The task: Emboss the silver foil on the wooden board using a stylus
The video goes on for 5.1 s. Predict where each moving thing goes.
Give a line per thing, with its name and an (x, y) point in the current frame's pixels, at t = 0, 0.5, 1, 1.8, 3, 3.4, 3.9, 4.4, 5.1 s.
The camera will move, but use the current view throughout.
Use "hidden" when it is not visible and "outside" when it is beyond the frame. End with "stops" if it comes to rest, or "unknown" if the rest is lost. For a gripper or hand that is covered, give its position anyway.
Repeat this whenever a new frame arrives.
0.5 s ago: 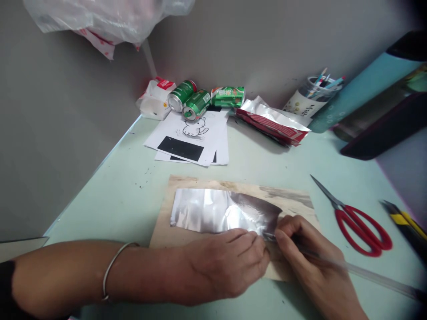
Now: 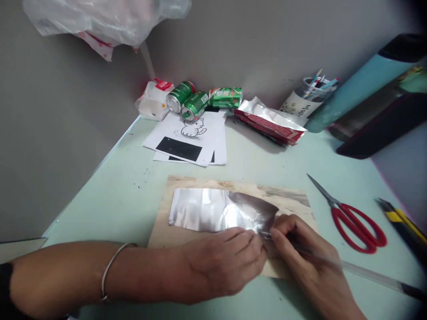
long clear stylus with black end: (342, 265) (343, 265) (344, 263) (340, 263) (340, 262) (339, 263) (341, 261) (340, 260) (335, 260)

